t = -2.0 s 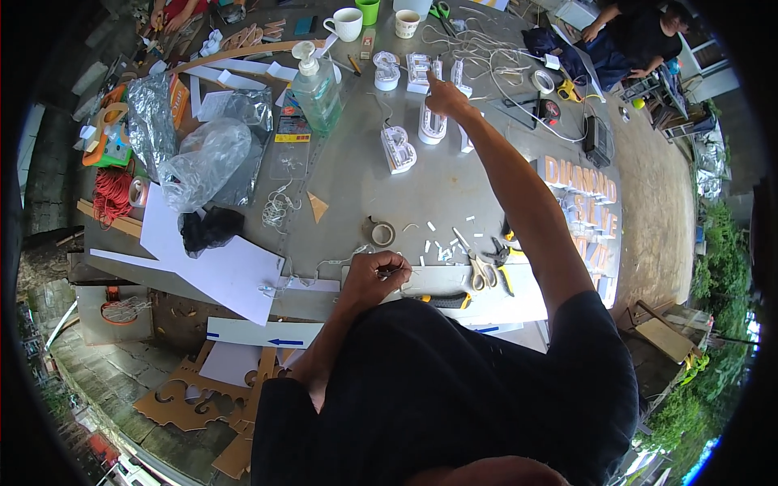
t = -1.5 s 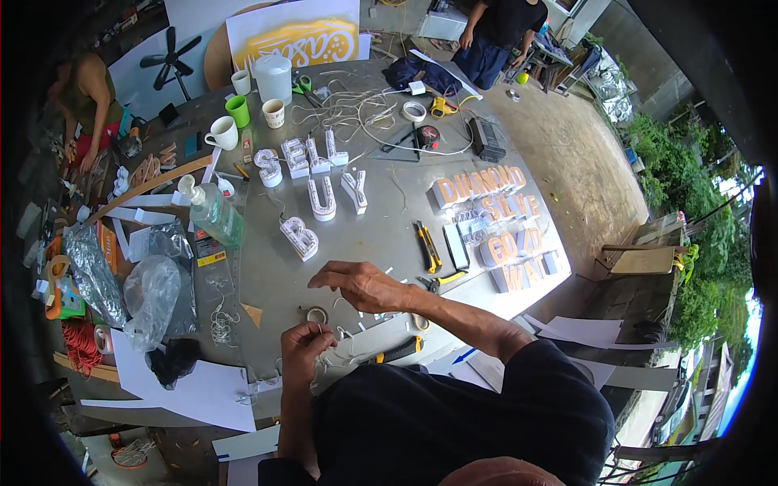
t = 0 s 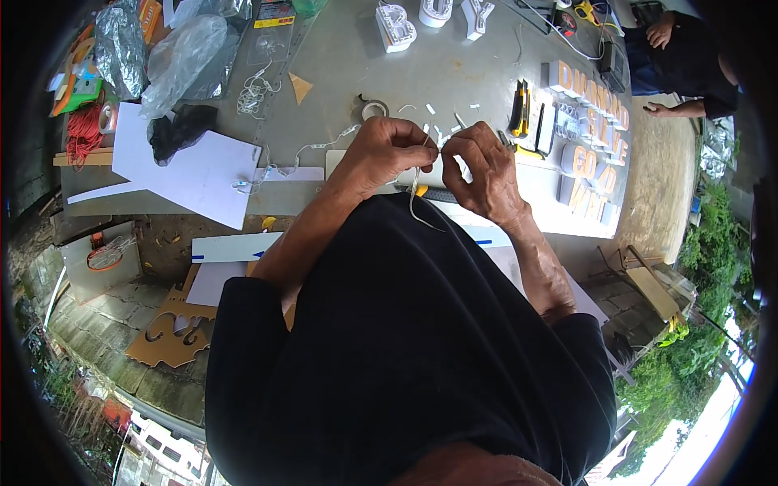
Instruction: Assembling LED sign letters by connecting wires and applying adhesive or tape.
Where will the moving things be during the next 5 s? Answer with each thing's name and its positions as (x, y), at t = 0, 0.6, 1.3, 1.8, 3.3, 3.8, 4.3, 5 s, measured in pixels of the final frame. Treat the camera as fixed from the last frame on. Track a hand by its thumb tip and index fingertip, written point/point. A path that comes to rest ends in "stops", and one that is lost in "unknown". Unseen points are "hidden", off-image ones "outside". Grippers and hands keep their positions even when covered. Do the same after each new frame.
white wire with LED strip: (425, 156) (423, 153) (431, 163) (428, 164) (399, 150) (400, 150) (395, 123) (417, 147)
white sign letter B: (395, 27) (395, 27) (395, 27) (395, 27) (394, 5) outside (406, 5) (406, 5)
left hand: (434, 154)/(434, 153) (428, 153)/(429, 152) (436, 156)/(435, 151) (432, 163)/(433, 163) (405, 139)/(406, 139) (407, 137)/(407, 136) (396, 111)/(398, 115) (426, 143)/(427, 143)
right hand: (451, 157)/(452, 151) (451, 166)/(447, 146) (450, 161)/(447, 159) (454, 173)/(449, 157) (398, 37)/(386, 22) (404, 20)/(391, 2) (408, 117)/(400, 91) (444, 155)/(440, 138)

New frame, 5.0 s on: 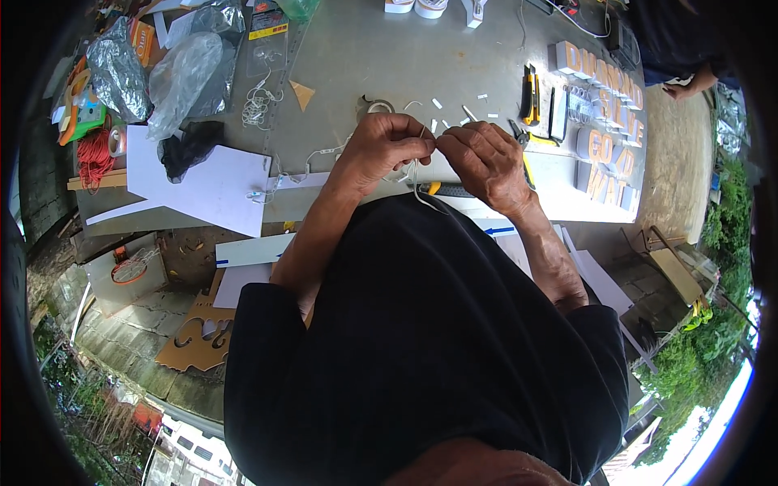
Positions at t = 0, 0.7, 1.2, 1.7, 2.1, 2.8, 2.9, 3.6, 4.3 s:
white wire with LED strip: (422, 151) (427, 157) (435, 156) (433, 161) (435, 160) (435, 161) (436, 160) (429, 156) (431, 154)
left hand: (430, 146)/(432, 145) (431, 152)/(433, 151) (441, 154)/(441, 151) (435, 160)/(436, 158) (437, 158)/(436, 156) (435, 160)/(436, 160) (439, 161)/(436, 158) (434, 153)/(437, 154) (437, 152)/(440, 152)
right hand: (450, 156)/(444, 140) (451, 162)/(451, 148) (457, 155)/(449, 164) (452, 171)/(452, 158) (450, 165)/(447, 163) (455, 168)/(449, 159) (451, 164)/(454, 164) (454, 161)/(455, 144) (459, 153)/(456, 151)

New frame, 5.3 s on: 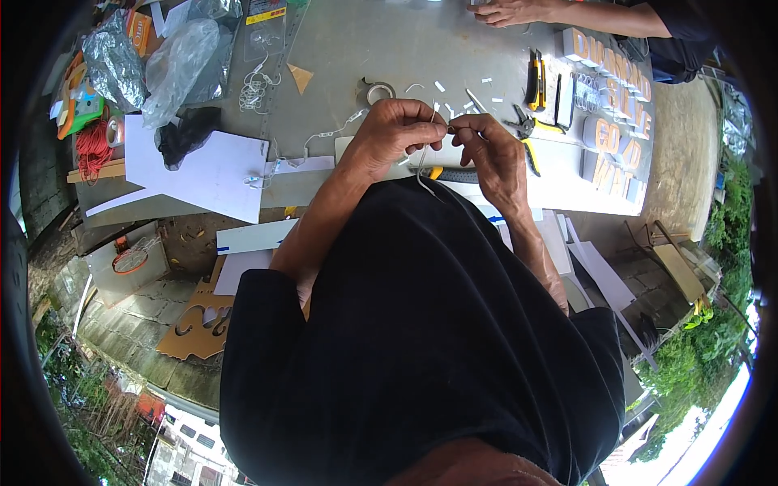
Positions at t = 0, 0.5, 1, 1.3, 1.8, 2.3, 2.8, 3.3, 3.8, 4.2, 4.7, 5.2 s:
left hand: (441, 129)/(442, 132) (444, 137)/(441, 142) (448, 136)/(446, 142) (448, 137)/(448, 139) (443, 139)/(445, 139) (445, 136)/(447, 130) (448, 133)/(447, 121) (444, 145)/(443, 127) (436, 143)/(435, 130) (434, 141)/(433, 130) (423, 135)/(428, 131) (419, 126)/(427, 125)
right hand: (464, 133)/(461, 124) (458, 140)/(452, 132) (456, 141)/(455, 133) (460, 139)/(458, 131) (458, 139)/(459, 130) (457, 134)/(458, 127) (471, 123)/(455, 116) (451, 148)/(448, 128) (455, 147)/(446, 139) (451, 141)/(444, 142) (449, 141)/(439, 140) (433, 152)/(437, 140)

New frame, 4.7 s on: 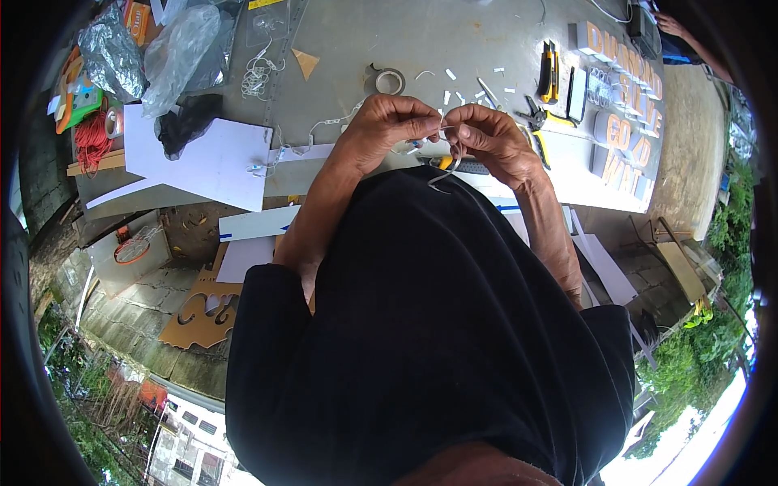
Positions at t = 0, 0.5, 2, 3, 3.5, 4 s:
white wire with LED strip: (444, 129) (435, 132) (452, 123) (464, 121) (470, 124) (469, 131)
left hand: (435, 126)/(440, 121) (431, 116)/(438, 115) (446, 114)/(448, 113) (458, 123)/(456, 118) (470, 130)/(470, 119) (468, 133)/(464, 127)
right hand: (462, 132)/(451, 131) (445, 143)/(449, 131) (468, 128)/(465, 118) (478, 131)/(473, 120) (481, 128)/(484, 123) (478, 133)/(479, 129)

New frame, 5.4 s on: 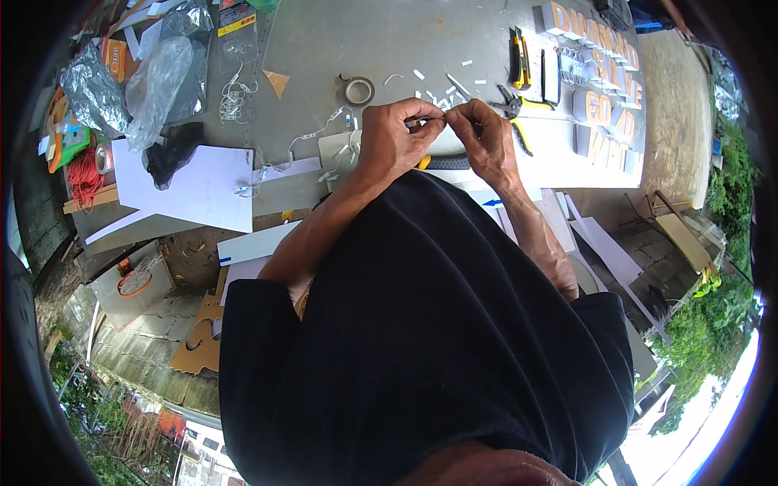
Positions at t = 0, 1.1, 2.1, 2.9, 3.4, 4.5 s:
white wire with LED strip: (441, 118) (438, 128) (445, 149) (434, 150) (442, 143) (444, 129)
left hand: (444, 122)/(440, 114) (431, 137)/(435, 134) (435, 144)/(438, 141) (428, 151)/(426, 148) (439, 140)/(439, 137) (436, 136)/(435, 132)
right hand: (451, 116)/(455, 119) (457, 132)/(450, 121) (453, 146)/(453, 145) (455, 164)/(443, 146) (451, 138)/(450, 146) (454, 139)/(459, 123)

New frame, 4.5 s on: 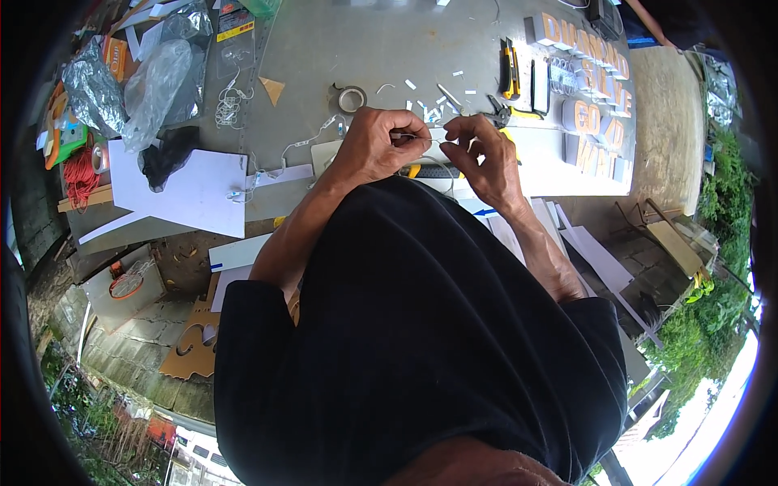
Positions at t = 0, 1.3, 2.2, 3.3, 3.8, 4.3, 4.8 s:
right hand: (443, 148)/(449, 132) (447, 153)/(440, 149) (445, 147)/(445, 139) (447, 149)/(446, 142) (447, 141)/(445, 130) (440, 151)/(434, 141) (439, 155)/(437, 144)

